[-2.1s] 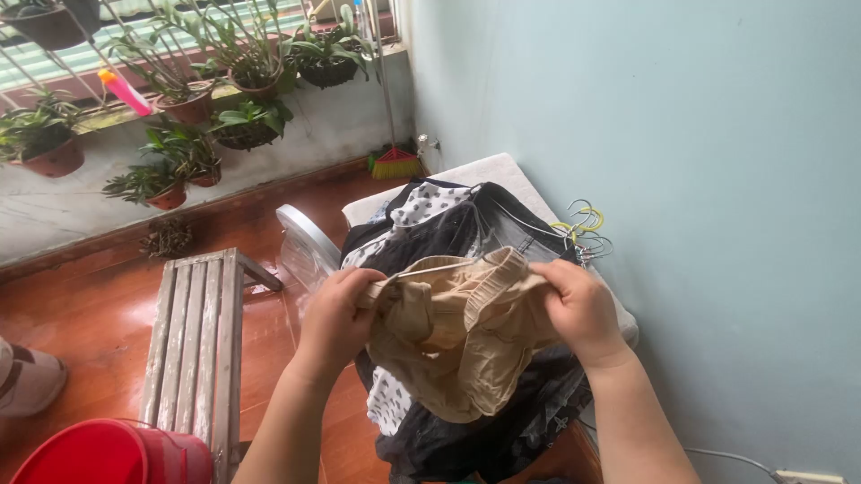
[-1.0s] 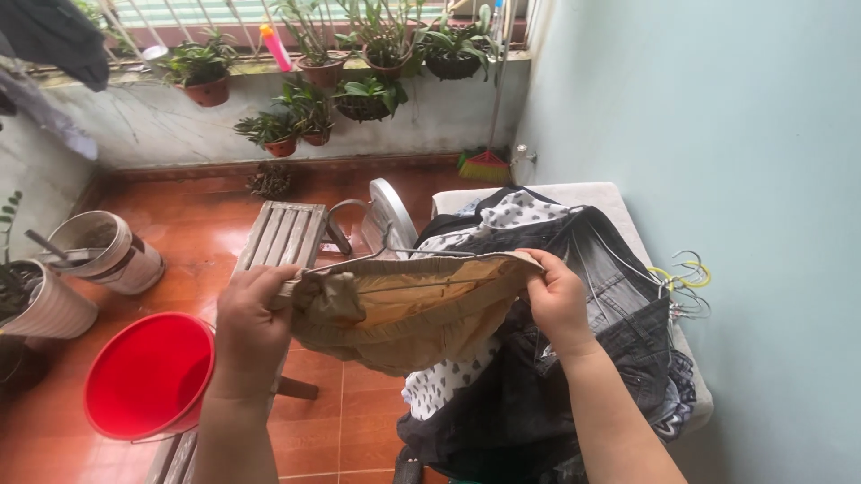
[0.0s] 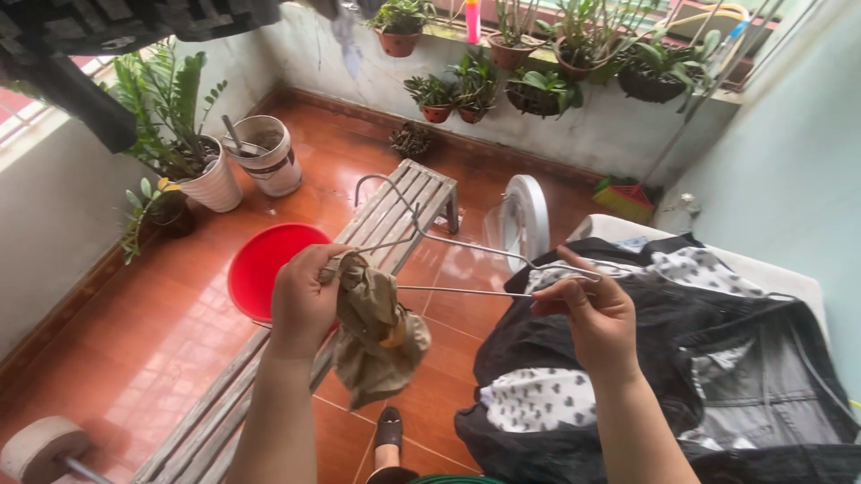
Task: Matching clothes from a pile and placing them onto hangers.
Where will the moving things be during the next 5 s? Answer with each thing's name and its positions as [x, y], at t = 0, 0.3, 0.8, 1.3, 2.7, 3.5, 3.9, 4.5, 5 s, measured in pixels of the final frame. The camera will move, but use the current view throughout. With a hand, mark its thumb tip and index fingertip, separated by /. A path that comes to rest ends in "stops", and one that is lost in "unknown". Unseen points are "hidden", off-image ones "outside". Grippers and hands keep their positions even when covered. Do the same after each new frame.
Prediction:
beige shorts: [377, 329] [368, 307] [298, 271] [312, 285] stops
silver wire hanger: [430, 258] [380, 216] [414, 196] [464, 220] [721, 273] [719, 321] stops
black jeans: [700, 376] [700, 376] [700, 376] [700, 376] [704, 428] outside outside [794, 483] [788, 469]
gray wire hanger: [814, 376] [814, 376] [814, 376] [814, 376] [814, 376] outside outside [856, 452] [815, 392]
left hand: [340, 269]/[348, 248] [269, 217]/[276, 196] [241, 198]/[241, 178] [397, 219]/[385, 181] [649, 273]/[643, 270] [654, 320]/[653, 310] [763, 343]/[813, 314] [738, 301]/[750, 308] [736, 316]/[760, 286]
right hand: [571, 285]/[560, 258] [516, 244]/[504, 238] [522, 240]/[510, 235] [583, 276]/[571, 271] outside outside outside outside outside

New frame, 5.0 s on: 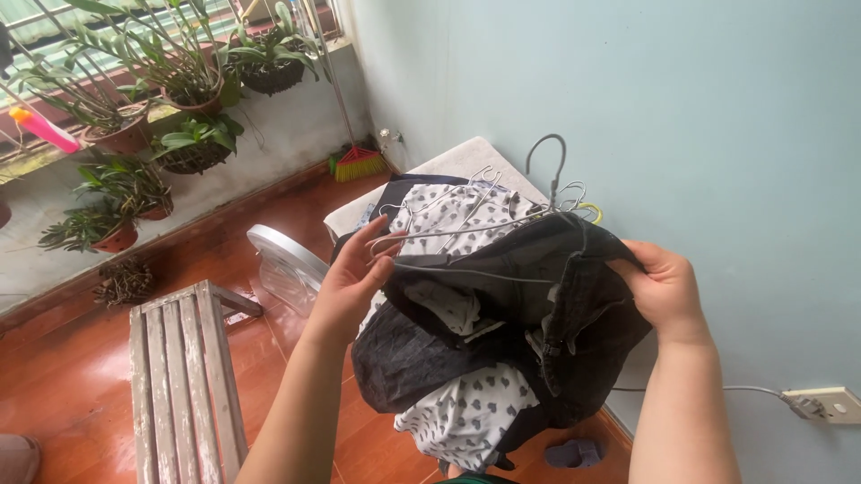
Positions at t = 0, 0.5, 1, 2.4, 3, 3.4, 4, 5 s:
black jeans: [511, 316] [522, 315] [519, 339] [508, 316] [306, 325] [123, 380] [79, 428] [178, 401]
gray wire hanger: [491, 242] [457, 227] [418, 201] [441, 203] stops
left hand: [393, 262]/[389, 223] [304, 227]/[328, 227] [329, 235]/[342, 233] [438, 274]/[440, 277] [174, 324]/[194, 309] [215, 372]/[113, 345] [19, 421]/[28, 396] [175, 407]/[125, 397]
right hand: [609, 259]/[605, 242] [641, 250]/[639, 239] [641, 325]/[630, 316] [630, 283]/[625, 276] [401, 248]/[383, 240] [170, 302]/[170, 280] [172, 382]/[170, 350] [208, 347]/[201, 277]

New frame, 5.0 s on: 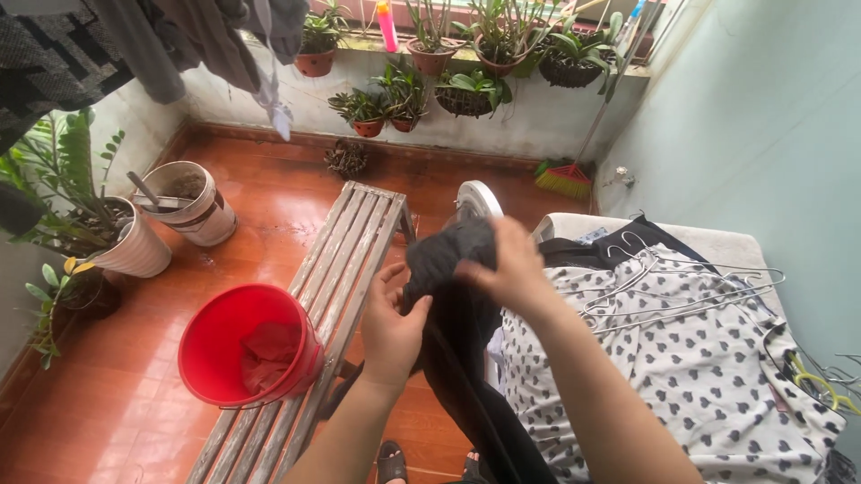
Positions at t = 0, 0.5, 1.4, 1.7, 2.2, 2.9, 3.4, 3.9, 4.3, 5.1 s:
silver wire hanger: [659, 301] [659, 301] [659, 301] [659, 301] [659, 301] [659, 301] [659, 301] [678, 300] [679, 299] [704, 281]
black jeans: [457, 302] [415, 343] [324, 374] [222, 439] outside [347, 411] stops
gray wire hanger: [673, 280] [673, 280] [673, 280] [673, 280] [673, 280] [673, 280] [673, 280] [659, 280] [660, 281] [693, 269]
white heart-print shirt: [679, 376] [679, 376] [679, 376] [679, 376] [679, 376] [679, 376] [679, 376] [671, 397] [673, 405] [686, 435]
yellow plastic hanger: [821, 390] [821, 390] [821, 390] [821, 390] [821, 390] [821, 390] [821, 390] [821, 390] [821, 390] [843, 405]
left hand: [427, 299]/[402, 266] [405, 324]/[363, 268] [255, 371]/[221, 354] [133, 455]/[94, 446] outside [330, 321]/[325, 309] [571, 324]/[570, 309] [631, 342]/[636, 327] [628, 332]/[638, 317] [655, 310]/[670, 302]
right hand: [462, 270]/[492, 216] [433, 298]/[425, 282] [304, 361]/[289, 299] [295, 338]/[283, 298] [282, 348]/[270, 319] [413, 306]/[409, 285] [618, 322]/[623, 302] [776, 414]/[797, 406] [783, 447]/[826, 450] outside

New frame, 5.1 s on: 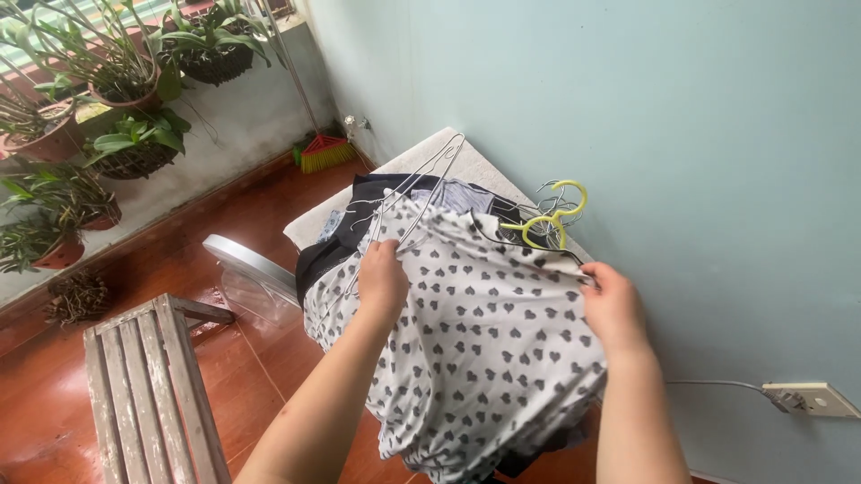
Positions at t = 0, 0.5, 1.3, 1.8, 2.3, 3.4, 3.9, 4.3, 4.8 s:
silver wire hanger: [406, 208] [451, 183] [446, 189] stops
gray wire hanger: [401, 199] [451, 175] stops
white heart-print shirt: [478, 336] [491, 360] [468, 365] [428, 378] [378, 375] outside outside outside outside
yellow plastic hanger: [541, 229] [554, 270] [503, 252] [449, 238] [364, 246] outside outside outside outside
left hand: [391, 262]/[396, 245] [411, 216]/[425, 208] [409, 272]/[409, 260] [325, 277]/[313, 273] [224, 320]/[223, 310] outside outside outside outside
right hand: [583, 286]/[586, 269] [615, 311]/[608, 292] [569, 283]/[562, 268] [550, 255]/[538, 250] [478, 243]/[465, 238] [203, 321]/[205, 319] [131, 417]/[136, 396] [139, 394]/[143, 390] [135, 403]/[138, 402]

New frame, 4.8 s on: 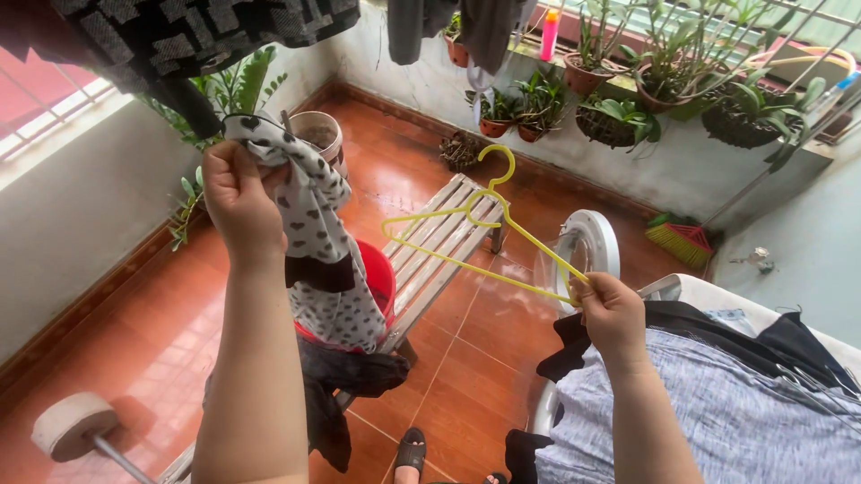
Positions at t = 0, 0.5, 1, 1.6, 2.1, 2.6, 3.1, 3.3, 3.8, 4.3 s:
white heart-print shirt: [320, 242] [353, 297] [359, 315] [359, 315] [359, 315] hidden hidden hidden hidden hidden
yellow plastic hanger: [484, 235] [432, 256] [378, 258] [385, 269] [568, 278] [816, 382] outside outside outside outside
heather gray T-shirt: [713, 417] [713, 417] [713, 417] [713, 417] [713, 417] [713, 417] outside outside outside outside
left hand: [241, 150]/[248, 149] [315, 259]/[319, 256] [316, 282]/[318, 275] [285, 274]/[291, 275] [448, 239]/[458, 240] [662, 287]/[665, 291] [756, 349]/[758, 350] [758, 353]/[758, 362] [755, 362]/[753, 361] [794, 417]/[792, 400]
right hand: [578, 284]/[573, 284] [523, 290]/[518, 292] [471, 272]/[469, 274] [480, 292]/[477, 299] [658, 345]/[655, 339] outside outside outside outside outside

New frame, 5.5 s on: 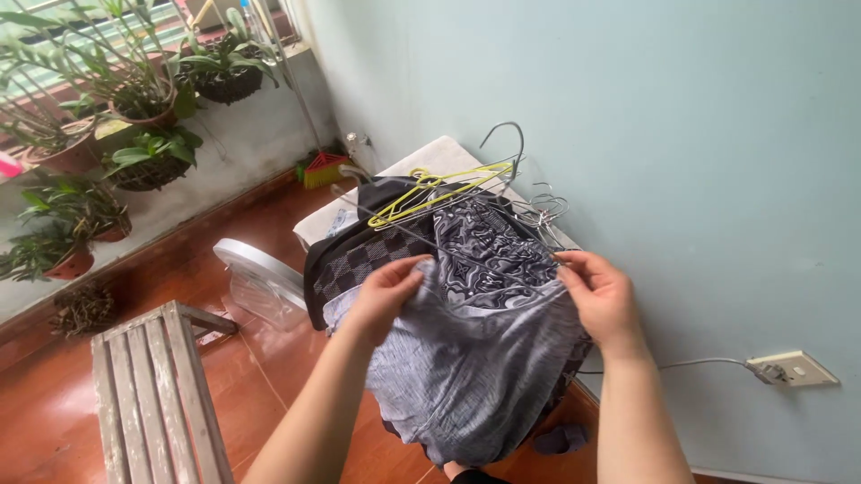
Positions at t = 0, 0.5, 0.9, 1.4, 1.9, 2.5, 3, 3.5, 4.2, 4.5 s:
heather gray T-shirt: [464, 363] [444, 363] [443, 357] [438, 359] [431, 358] [413, 344] [233, 337] [216, 428] outside outside
notched silver wire hanger: [464, 208] [457, 174] [478, 142] [518, 144] [447, 203] [440, 198] stops
left hand: [417, 270]/[427, 258] [492, 345]/[492, 331] [476, 334]/[472, 319] [461, 316]/[460, 306] [426, 324]/[431, 311] [386, 309]/[384, 296] [104, 344]/[85, 333] [216, 467]/[133, 430] outside outside
right hand: [562, 272]/[559, 257] [497, 252]/[497, 253] [516, 224]/[512, 225] [501, 213]/[497, 215] [506, 208]/[501, 209] [443, 239]/[436, 226] [339, 401]/[322, 393] [251, 388]/[235, 373] outside outside

